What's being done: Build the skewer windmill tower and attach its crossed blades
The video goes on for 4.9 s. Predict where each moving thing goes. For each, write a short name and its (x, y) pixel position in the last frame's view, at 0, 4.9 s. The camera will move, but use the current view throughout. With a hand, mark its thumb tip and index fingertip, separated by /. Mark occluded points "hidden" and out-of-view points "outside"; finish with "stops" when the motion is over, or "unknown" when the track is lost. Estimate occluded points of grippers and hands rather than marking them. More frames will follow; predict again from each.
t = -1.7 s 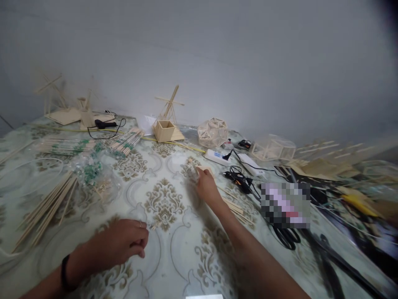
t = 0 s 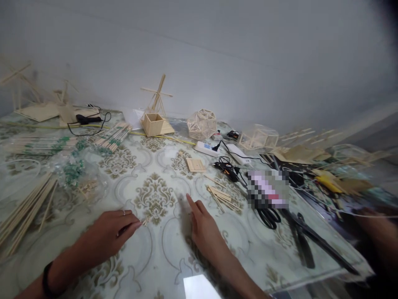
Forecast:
left hand: (138, 224)/(136, 232) (94, 178)/(62, 199)
right hand: (196, 215)/(187, 194) (187, 146)/(184, 148)

